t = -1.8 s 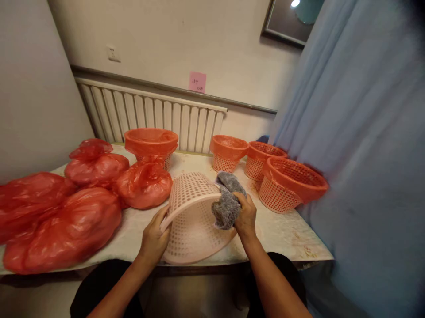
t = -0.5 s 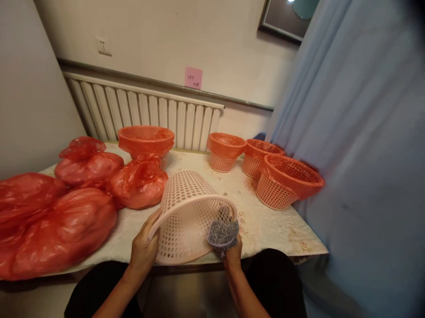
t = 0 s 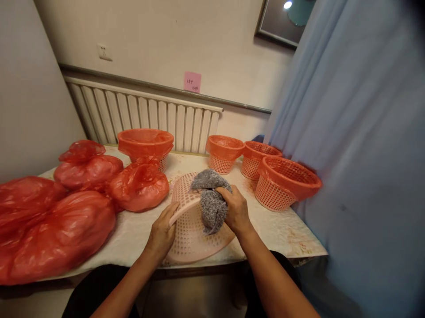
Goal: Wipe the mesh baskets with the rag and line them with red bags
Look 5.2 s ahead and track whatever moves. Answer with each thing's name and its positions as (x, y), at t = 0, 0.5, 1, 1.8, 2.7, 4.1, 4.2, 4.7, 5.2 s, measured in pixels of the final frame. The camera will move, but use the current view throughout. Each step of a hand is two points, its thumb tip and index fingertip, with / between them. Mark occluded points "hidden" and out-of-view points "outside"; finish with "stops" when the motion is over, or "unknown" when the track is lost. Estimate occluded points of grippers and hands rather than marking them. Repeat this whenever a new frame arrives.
pale pink mesh basket: (197, 218) (195, 219) (189, 218) (198, 218) (195, 216) (199, 217) (198, 217) (202, 215) (200, 209)
grey rag: (212, 201) (230, 221) (225, 227) (211, 201) (230, 233) (229, 241) (228, 241) (230, 243) (228, 245)
left hand: (174, 220)/(180, 204) (164, 229)/(167, 212) (158, 231)/(157, 221) (181, 216)/(189, 199) (163, 223)/(164, 212) (167, 203)/(169, 204) (166, 204)/(168, 204) (195, 224)/(193, 212) (229, 213)/(226, 222)
right hand: (221, 199)/(216, 191) (238, 221)/(240, 211) (230, 225)/(230, 217) (222, 200)/(213, 191) (235, 230)/(235, 223) (235, 246)/(242, 231) (236, 245)/(242, 231) (239, 247)/(241, 233) (230, 256)/(236, 237)

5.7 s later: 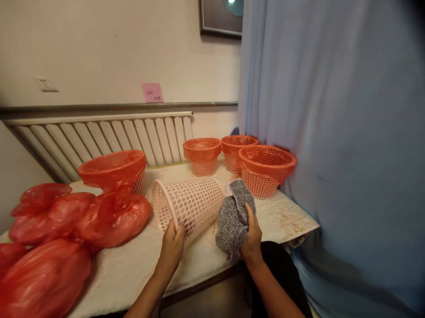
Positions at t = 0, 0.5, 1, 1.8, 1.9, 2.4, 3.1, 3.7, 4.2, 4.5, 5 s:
pale pink mesh basket: (189, 208) (186, 207) (192, 208) (194, 206) (194, 207) (192, 216) (199, 206) (196, 213) (199, 208) (199, 215) (201, 212)
grey rag: (234, 220) (212, 200) (194, 207) (189, 215) (190, 215) (228, 198) (193, 215) (230, 196) (193, 217) (195, 211) (201, 208)
left hand: (185, 221)/(185, 225) (183, 224)/(186, 225) (186, 229)/(188, 227) (191, 228)/(190, 221) (194, 235)/(192, 226) (206, 257)/(206, 246) (202, 234)/(203, 228) (202, 253)/(207, 245) (202, 248)/(207, 248) (210, 260)/(215, 260) (203, 230)/(203, 219)
right hand: (239, 222)/(248, 204) (214, 210)/(209, 195) (203, 214)/(196, 209) (195, 241)/(188, 227) (196, 236)/(188, 225) (238, 203)/(232, 189) (197, 233)/(190, 221) (240, 203)/(234, 188) (195, 233)/(189, 220) (201, 220)/(195, 209) (206, 216)/(200, 207)

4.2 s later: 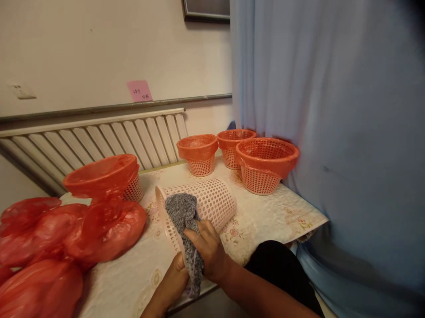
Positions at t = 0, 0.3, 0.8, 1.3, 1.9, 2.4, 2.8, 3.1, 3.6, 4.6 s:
pale pink mesh basket: (195, 215) (195, 222) (197, 219) (191, 216) (192, 212) (189, 221) (187, 217) (185, 215) (189, 221) (189, 217)
grey rag: (186, 228) (188, 220) (195, 216) (232, 205) (184, 228) (225, 198) (227, 218) (202, 235) (189, 222) (230, 209)
left hand: (200, 261)/(207, 259) (210, 274)/(216, 272) (200, 242)/(200, 226) (196, 248)/(197, 229) (196, 257)/(200, 248) (199, 277)/(210, 266) unknown
right hand: (189, 247)/(182, 233) (196, 231)/(188, 218) (201, 225)/(194, 215) (239, 202)/(236, 193) (186, 242)/(179, 234) (230, 201)/(225, 191) (232, 212)/(231, 205) (203, 238)/(200, 223) (195, 232)/(187, 221) (238, 205)/(235, 197)

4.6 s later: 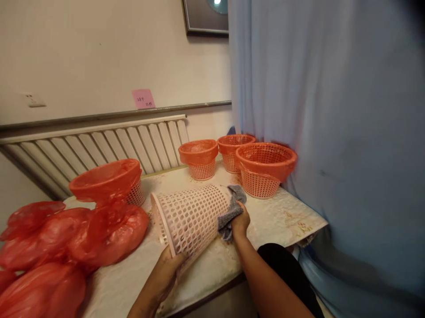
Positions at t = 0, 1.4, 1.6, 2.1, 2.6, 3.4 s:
grey rag: (230, 212) (234, 213) (222, 220) (183, 233) (184, 229) (213, 203)
left hand: (190, 249)/(192, 229) (196, 274)/(205, 253) (194, 267)/(203, 249) (198, 268)/(204, 263) (200, 277)/(202, 258) (189, 227)/(191, 218)
right hand: (239, 208)/(235, 200) (242, 208)/(238, 199) (229, 221)/(225, 208) (184, 246)/(176, 233) (187, 235)/(177, 224) (221, 207)/(212, 199)

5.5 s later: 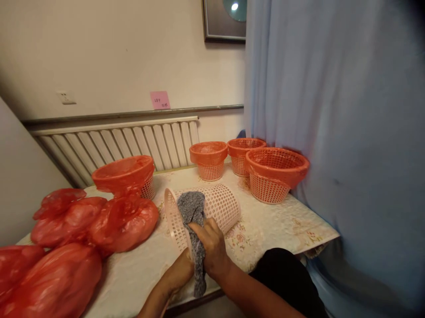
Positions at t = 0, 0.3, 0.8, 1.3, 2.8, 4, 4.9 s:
pale pink mesh basket: (201, 218) (199, 223) (199, 221) (190, 215) (190, 212) (196, 214) (197, 223)
grey rag: (194, 226) (214, 205) (237, 209) (218, 219) (214, 225) (224, 221) (221, 208)
left hand: (206, 253)/(212, 241) (204, 273)/(214, 250) (215, 262)/(217, 242) (204, 237)/(210, 224) (205, 236)/(210, 225) (200, 255)/(211, 235) (206, 281)/(220, 263)
right hand: (193, 236)/(187, 224) (221, 205)/(212, 197) (244, 208)/(239, 197) (221, 217)/(214, 208) (214, 224)/(208, 214) (229, 222)/(224, 208) (228, 208)/(219, 198)

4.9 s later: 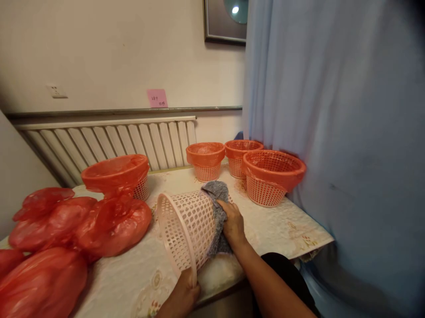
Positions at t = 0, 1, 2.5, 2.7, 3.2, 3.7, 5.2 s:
pale pink mesh basket: (193, 227) (198, 220) (200, 221) (199, 221) (200, 222) (201, 229) (201, 227)
grey rag: (217, 212) (231, 215) (237, 217) (230, 215) (189, 234) (190, 232) (185, 231)
left hand: (199, 290)/(215, 271) (196, 248)/(201, 228) (194, 269)/(205, 251) (195, 266)/(205, 246) (201, 265)/(207, 261) (205, 256)/(207, 241) (196, 257)/(204, 247)
right hand: (225, 212)/(216, 201) (240, 211)/(237, 200) (248, 211)/(244, 202) (239, 217)/(234, 204) (190, 245)/(183, 230) (194, 233)/(182, 223) (187, 237)/(178, 224)

